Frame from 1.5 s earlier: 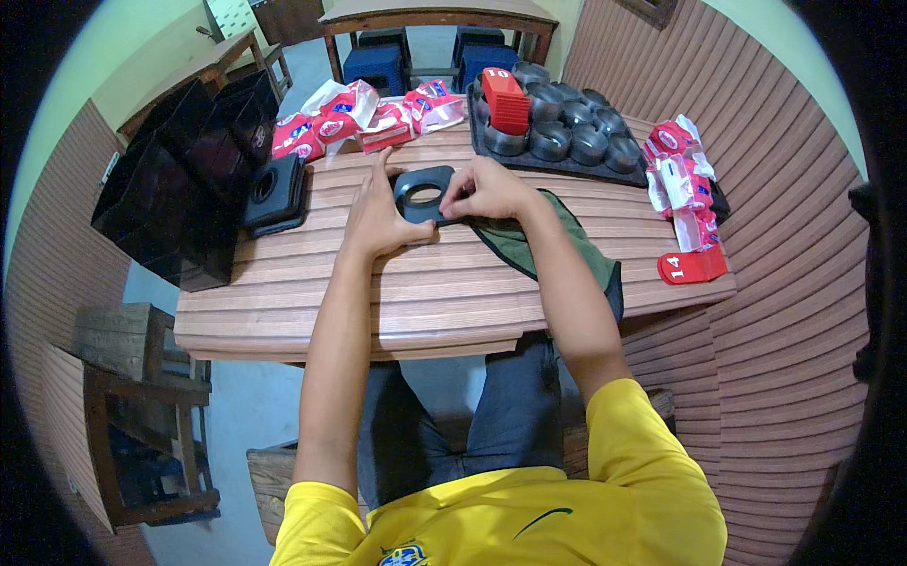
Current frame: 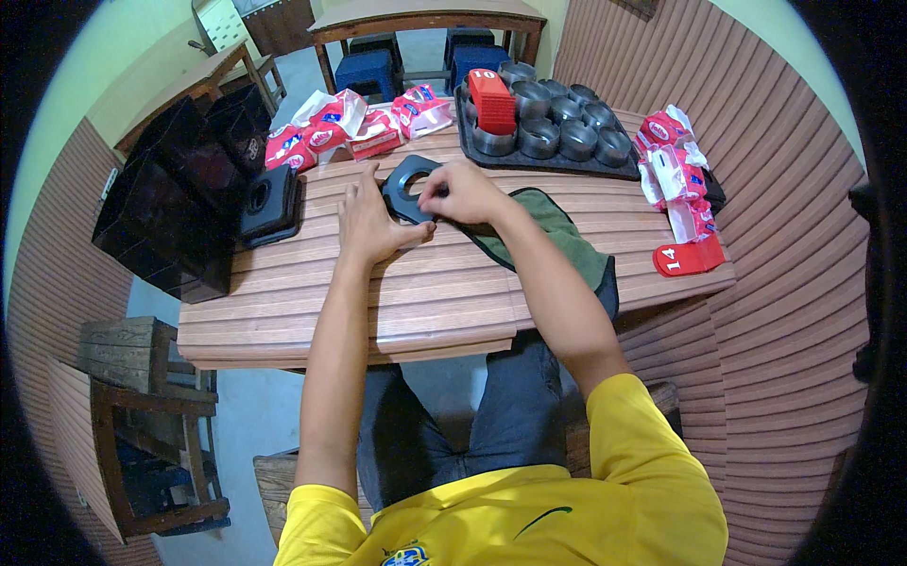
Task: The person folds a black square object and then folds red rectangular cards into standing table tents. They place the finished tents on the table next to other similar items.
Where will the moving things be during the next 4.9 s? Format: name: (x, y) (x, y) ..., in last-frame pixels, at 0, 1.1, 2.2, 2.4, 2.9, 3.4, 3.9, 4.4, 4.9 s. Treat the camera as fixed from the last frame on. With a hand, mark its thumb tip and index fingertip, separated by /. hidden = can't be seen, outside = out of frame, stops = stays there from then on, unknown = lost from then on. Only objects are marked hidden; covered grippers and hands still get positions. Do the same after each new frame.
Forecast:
left hand: (425, 228)/(374, 164) (426, 214)/(393, 168) (435, 225)/(369, 158) (434, 232)/(373, 160) stops
right hand: (428, 207)/(426, 202) (439, 184)/(438, 178) (443, 193)/(443, 186) (437, 208)/(433, 202) (431, 209)/(429, 203) stops

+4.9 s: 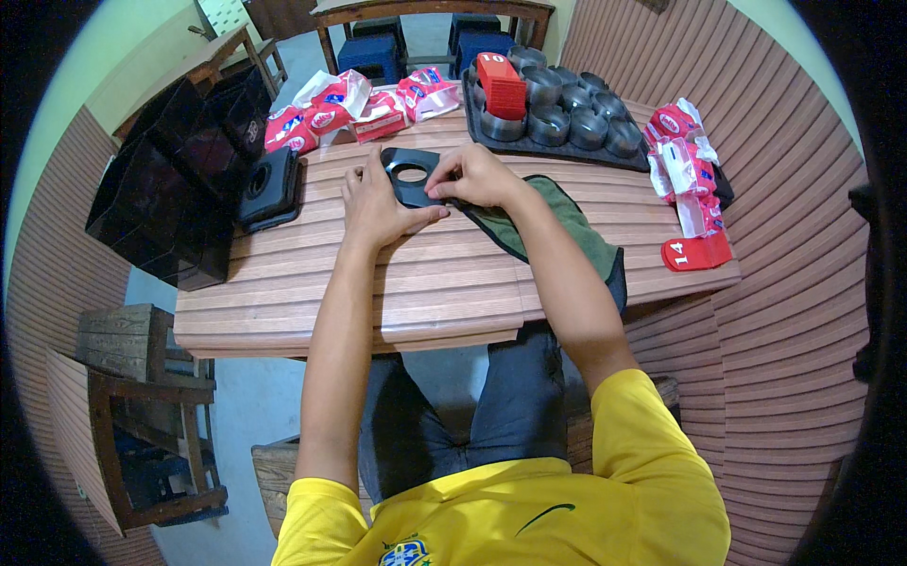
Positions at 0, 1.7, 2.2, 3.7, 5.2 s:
black square lid with oval hole: (412, 175) (430, 183) (427, 178) stops
right hand: (433, 198)/(427, 189) (446, 177)/(447, 172) (446, 188)/(446, 182) (433, 201)/(429, 192) (462, 190)/(460, 182)

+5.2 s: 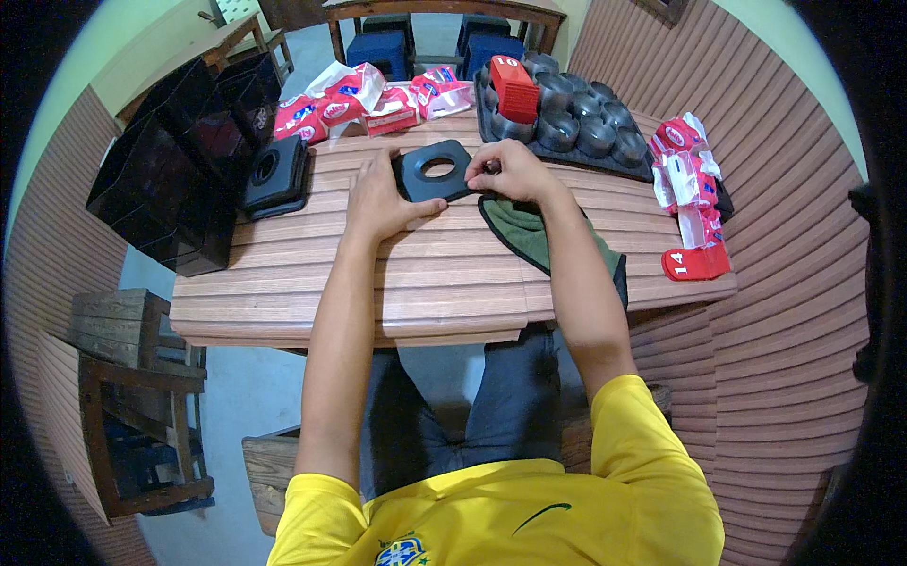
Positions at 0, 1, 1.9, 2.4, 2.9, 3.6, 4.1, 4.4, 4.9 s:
black square lid with oval hole: (435, 170) (444, 166) (443, 165) (440, 183) (445, 185) (445, 192) stops
left hand: (440, 207)/(395, 152) (436, 210)/(396, 149) (406, 147)/(408, 143) (427, 176)/(408, 162) (450, 222)/(414, 165) (449, 227)/(425, 166) stops
right hand: (469, 189)/(468, 181) (466, 182)/(466, 175) (458, 128)/(464, 123) (444, 179)/(448, 167) (453, 175)/(447, 166) (440, 183)/(434, 177) (444, 182)/(440, 179) (439, 193)/(434, 189) (443, 193)/(436, 186)

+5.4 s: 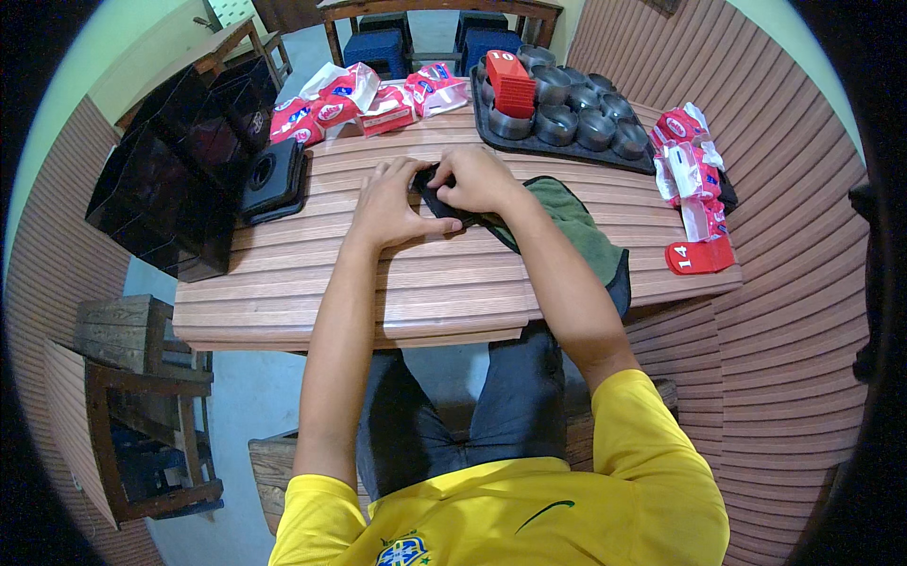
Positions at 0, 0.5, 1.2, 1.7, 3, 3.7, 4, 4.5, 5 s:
black square lid with oval hole: (442, 195) (441, 194) (448, 184) (448, 177) (439, 167) stops
left hand: (455, 229)/(428, 169) (453, 227)/(427, 170) (447, 221)/(424, 158) (440, 220)/(421, 157) (439, 208)/(405, 146) stops
right hand: (446, 189)/(439, 182) (444, 188)/(437, 180) (451, 188)/(445, 180) (448, 209)/(441, 204) (464, 188)/(459, 186) (472, 177)/(468, 173) (442, 195)/(438, 193) (451, 183)/(448, 177) (466, 173)/(464, 167)

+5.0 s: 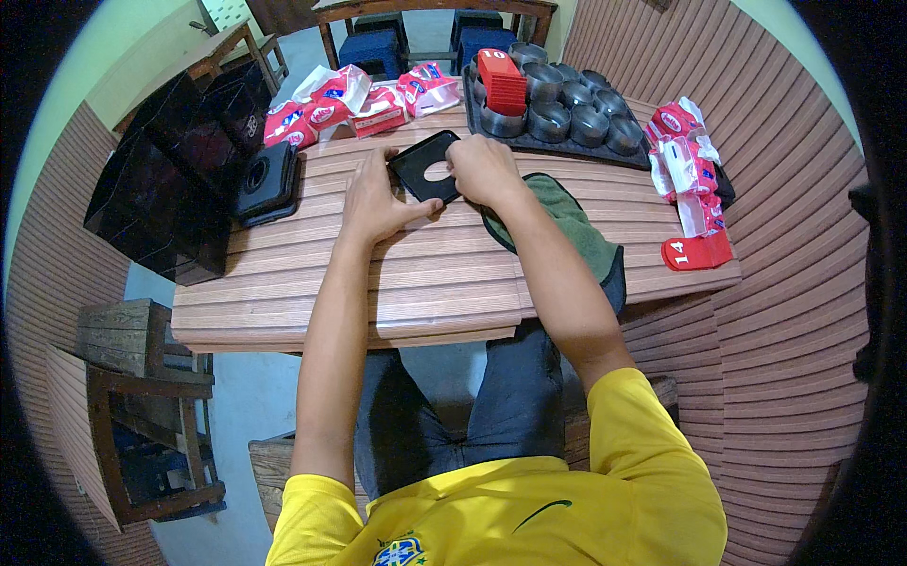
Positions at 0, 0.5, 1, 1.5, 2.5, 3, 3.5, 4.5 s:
black square lid with oval hole: (431, 168) (434, 169) (433, 178) (439, 184) (437, 185) (439, 185) (440, 185) (428, 174)
left hand: (435, 205)/(394, 151) (436, 205)/(394, 151) (451, 217)/(405, 143) (453, 218)/(407, 146) unknown
right hand: (459, 172)/(457, 166) (470, 166)/(468, 164) (450, 200)/(449, 194) (463, 163)/(463, 159) (453, 158)/(444, 153) (457, 161)/(455, 151) (463, 168)/(455, 157) (460, 171)/(461, 161)

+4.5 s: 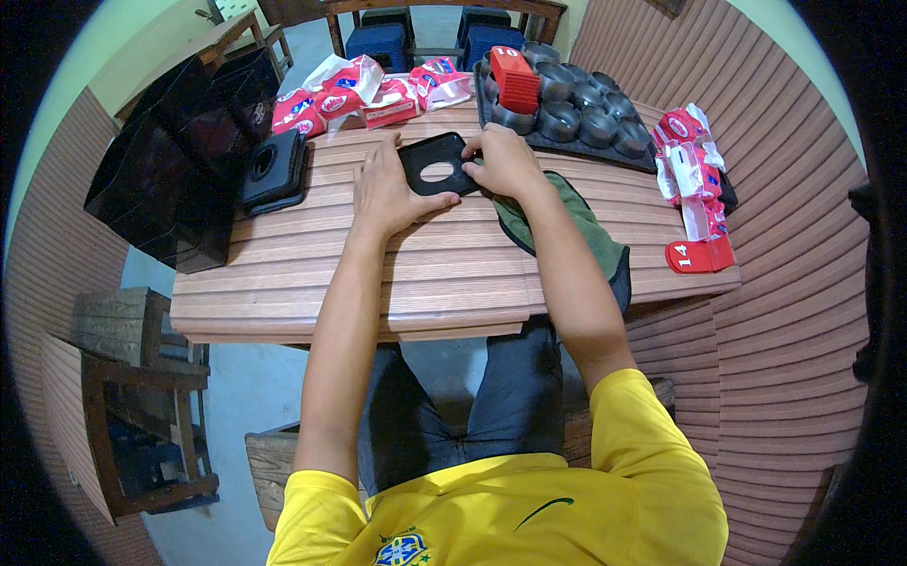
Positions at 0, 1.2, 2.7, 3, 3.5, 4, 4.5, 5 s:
black square lid with oval hole: (438, 168) (436, 135) (428, 132) (435, 137) (443, 138) (450, 149) (434, 136) (434, 139)
left hand: (453, 201)/(395, 136) (422, 178)/(405, 105) (410, 172)/(376, 121) (416, 179)/(380, 121) (436, 189)/(413, 151) (425, 187)/(407, 155) (429, 185)/(407, 166) (430, 160)/(386, 120)
right hand: (470, 166)/(471, 157) (436, 184)/(434, 173) (470, 144)/(466, 134) (473, 133)/(469, 123) (473, 129)/(472, 120) (478, 154)/(482, 152) (462, 157)/(475, 153) (479, 125)/(489, 116)

